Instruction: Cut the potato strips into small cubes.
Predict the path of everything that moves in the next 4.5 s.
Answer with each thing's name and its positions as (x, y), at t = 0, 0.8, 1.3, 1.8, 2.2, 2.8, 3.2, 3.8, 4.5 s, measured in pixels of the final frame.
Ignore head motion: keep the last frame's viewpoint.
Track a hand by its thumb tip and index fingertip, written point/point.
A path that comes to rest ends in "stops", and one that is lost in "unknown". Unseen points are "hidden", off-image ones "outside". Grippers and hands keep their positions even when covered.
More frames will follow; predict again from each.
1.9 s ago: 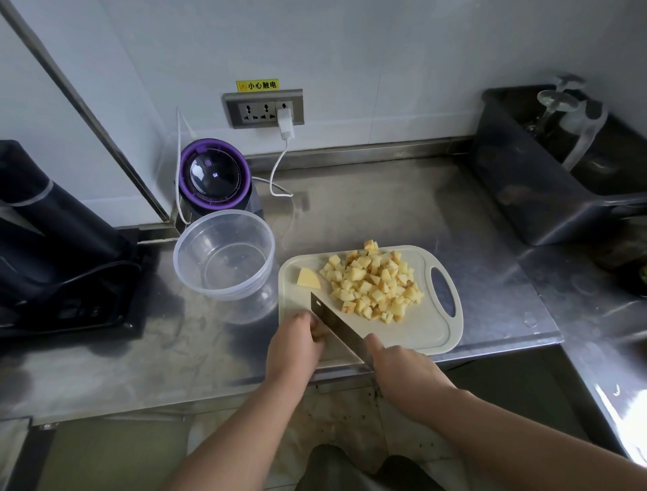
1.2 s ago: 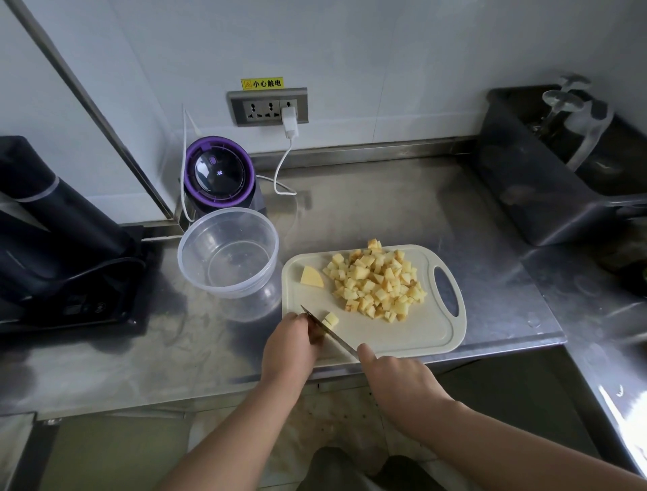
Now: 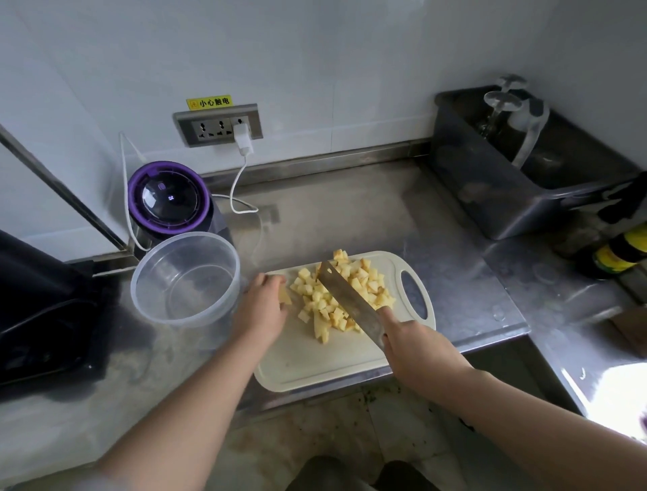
kitchen knife with black handle: (354, 305) (322, 335) (310, 341) (309, 337) (311, 335) (308, 335) (308, 326) (298, 330) (296, 332)
potato wedge: (284, 296) (282, 337) (293, 339) (294, 339) (295, 338) (291, 333) (290, 333) stops
left hand: (280, 300)/(284, 276) (291, 346)/(277, 332) (287, 347)/(294, 345) (287, 342)/(283, 333) (289, 343)/(284, 337) (282, 336)/(277, 324) (279, 326)/(277, 335) (280, 337)/(285, 343) (280, 341)/(285, 336)
right hand: (391, 340)/(375, 305) (355, 371)/(342, 344) (349, 373)/(333, 347) (351, 365)/(334, 342) (350, 364)/(334, 340) (342, 365)/(327, 340) (348, 357)/(330, 333) (339, 368)/(318, 330) (331, 367)/(313, 333)

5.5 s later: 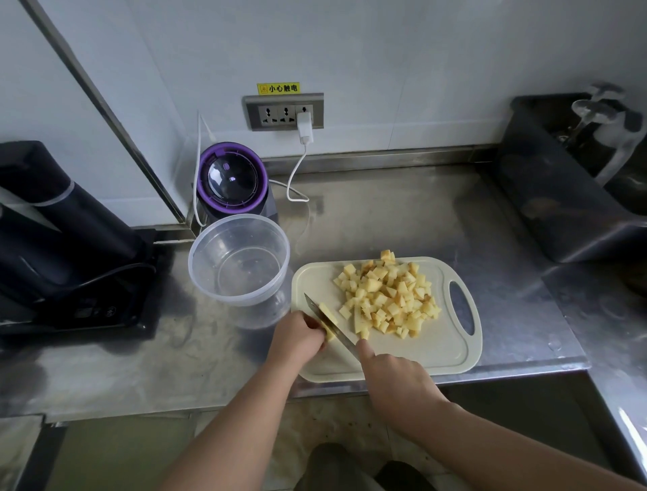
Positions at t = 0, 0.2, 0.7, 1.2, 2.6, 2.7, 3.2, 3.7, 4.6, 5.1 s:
kitchen knife with black handle: (336, 330) (338, 334) (335, 316) (374, 300) (384, 336) (381, 340) (371, 346) (369, 347) (374, 339) (379, 337)
potato wedge: (328, 327) (327, 322) (327, 326) (329, 325) (353, 334) (353, 337) (349, 339) (345, 338) hidden hidden
potato strip: hidden hidden hidden hidden hidden hidden (325, 311) (325, 311) (329, 320) (328, 325)
left hand: (321, 333)/(324, 335) (320, 330)/(322, 329) (318, 330)/(321, 332) (318, 313)/(342, 298) (359, 336)/(348, 324) (358, 339)/(343, 326) (348, 338)/(342, 328) (344, 336)/(340, 328) (314, 317)/(334, 302) (324, 330)/(319, 320)
right hand: (373, 374)/(355, 334) (369, 376)/(354, 335) (371, 356)/(355, 321) (406, 341)/(397, 303) (418, 377)/(404, 344) (420, 381)/(402, 350) (419, 391)/(397, 361) (415, 390)/(394, 360) (410, 376)/(398, 345) (414, 367)/(405, 345)

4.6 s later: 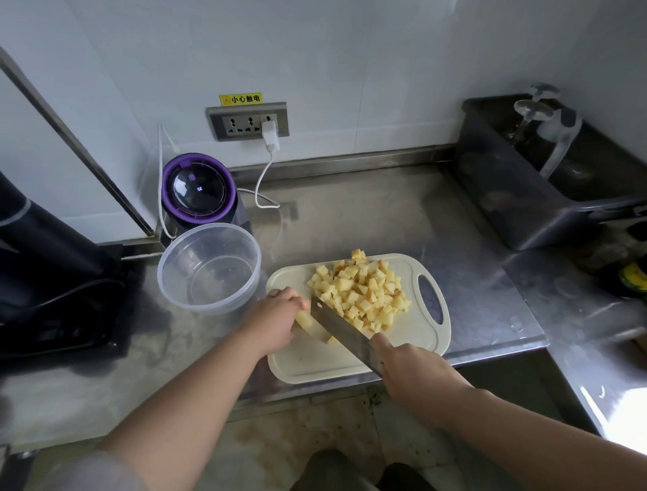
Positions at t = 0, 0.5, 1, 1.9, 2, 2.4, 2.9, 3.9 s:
kitchen knife with black handle: (347, 335) (351, 333) (348, 332) (340, 330) (339, 331) (321, 336) (314, 334) (307, 337)
potato strip: (304, 321) (303, 327) (296, 333) (302, 328) (301, 329) stops
left hand: (289, 319)/(308, 303) (299, 331)/(294, 322) (294, 336)/(288, 331) (303, 331)/(298, 314) (301, 334)/(298, 316) (301, 332)/(294, 323) (296, 327)/(292, 323) (293, 330)/(289, 327)
right hand: (382, 367)/(369, 339) (384, 358)/(376, 338) (379, 359)/(370, 340) (370, 360)/(363, 339) (366, 362)/(360, 338) (356, 373)/(340, 342) (348, 376)/(332, 338) (343, 382)/(326, 344)

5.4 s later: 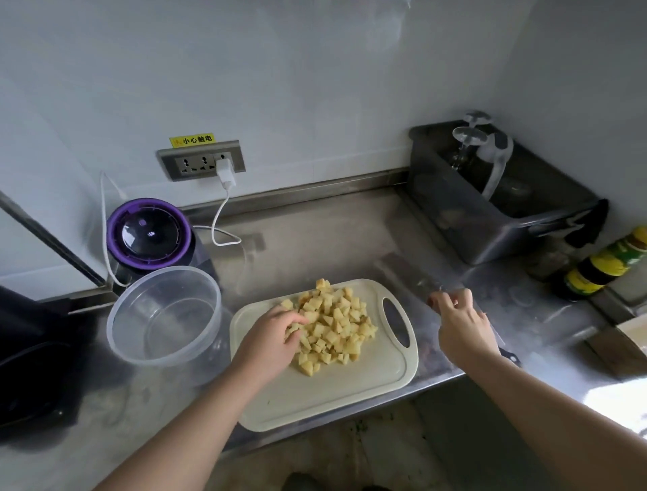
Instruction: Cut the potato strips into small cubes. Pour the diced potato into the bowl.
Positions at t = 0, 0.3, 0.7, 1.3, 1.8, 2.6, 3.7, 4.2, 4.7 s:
cream plastic cutting board: (323, 352) (323, 352) (323, 352) (323, 352) (325, 350) (330, 347) (324, 258) (336, 254) (357, 252)
clear plastic bowl: (165, 316) (165, 316) (165, 316) (165, 316) (165, 316) (165, 316) (165, 316) (167, 315) (257, 324)
pile of diced potato: (327, 326) (327, 326) (321, 328) (315, 331) (323, 328) (327, 322) (325, 232) (332, 228) (353, 225)
left hand: (299, 325)/(309, 314) (274, 335)/(283, 324) (290, 303)/(287, 279) (285, 311)/(288, 292) (246, 360)/(246, 357) (235, 351)/(244, 340) (232, 284)/(237, 265) (219, 337)/(209, 333) (296, 338)/(299, 341)
right hand: (449, 324)/(436, 293) (434, 320)/(423, 289) (333, 292)/(326, 270) (328, 297)/(316, 286) (408, 327)/(407, 334) (420, 328)/(411, 325) (354, 298)/(351, 280) (361, 291)/(361, 277) (389, 285)/(387, 269)

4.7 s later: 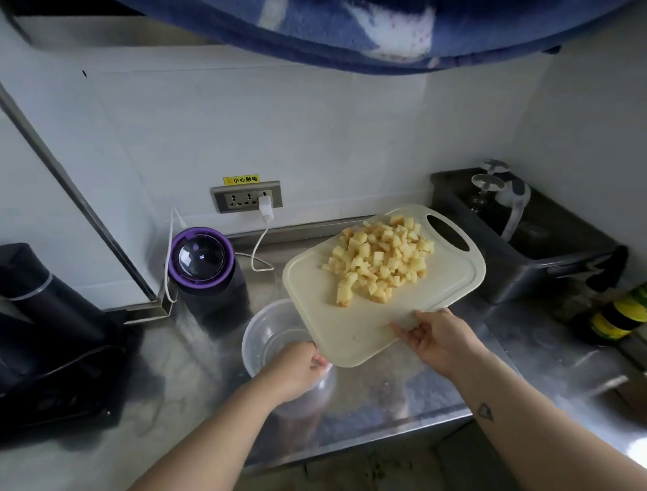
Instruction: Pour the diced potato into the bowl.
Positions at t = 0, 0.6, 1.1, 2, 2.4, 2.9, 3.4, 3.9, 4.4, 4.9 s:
cream plastic cutting board: (382, 282) (329, 294) (316, 290) (328, 297) (320, 299) (312, 301) (311, 304) (310, 304) (308, 305) (308, 309)
clear plastic bowl: (286, 345) (335, 380) stops
pile of diced potato: (379, 258) (318, 276) (298, 278) (310, 290) (301, 294) (294, 296) (290, 290) (291, 290) (293, 300) (293, 304)
left hand: (322, 360)/(325, 363) (275, 291)/(286, 287) (260, 317)/(265, 299) (270, 311)/(279, 299) (271, 321)/(272, 299) (270, 323)/(264, 304) (276, 327)/(271, 308) (274, 331)/(267, 308) (265, 338)/(262, 314) (265, 340)/(261, 317)
right hand: (411, 314)/(409, 300) (381, 286)/(370, 279) (363, 272)/(349, 266) (367, 255)/(352, 252) (362, 253)/(353, 244) (354, 324)/(340, 318) (298, 337)/(280, 327) (295, 354)/(282, 343) (319, 388)/(309, 376) (305, 402)/(294, 383)

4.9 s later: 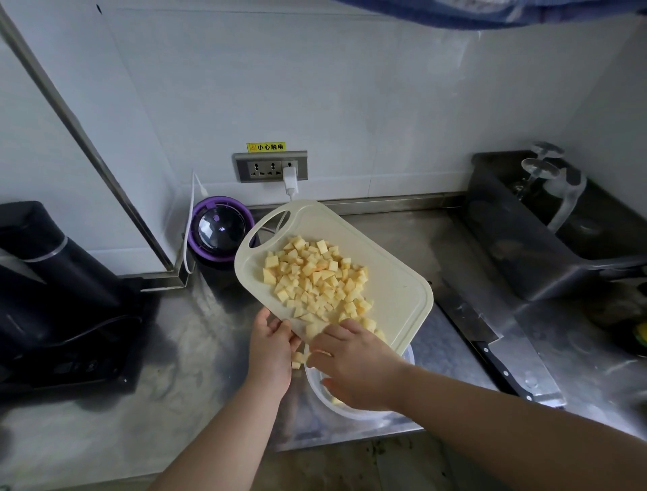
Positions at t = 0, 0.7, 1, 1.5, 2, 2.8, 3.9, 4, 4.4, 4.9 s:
cream plastic cutting board: (334, 293) (335, 295) (335, 295) (336, 286) (338, 284) (336, 284) (351, 287) stops
pile of diced potato: (318, 286) (321, 284) (322, 283) (321, 274) (324, 276) (322, 278) (336, 278) (329, 277) (340, 265) (342, 267)
left hand: (287, 322)/(283, 298) (293, 323)/(291, 297) (293, 320)/(289, 295) (298, 314)/(289, 294) (296, 317)/(287, 291) (298, 320)/(288, 295) (304, 317)/(299, 293) (304, 316)/(299, 293) (302, 317)/(294, 292) (311, 309)/(306, 289)
right hand: (328, 391)/(317, 370) (314, 354)/(303, 348) (321, 362)/(309, 357) (325, 341)/(305, 315) (359, 377)/(330, 340) (396, 337)/(378, 339) (395, 271)/(394, 241) (328, 276)/(313, 249) (284, 279)/(265, 261) (311, 325)/(304, 309)

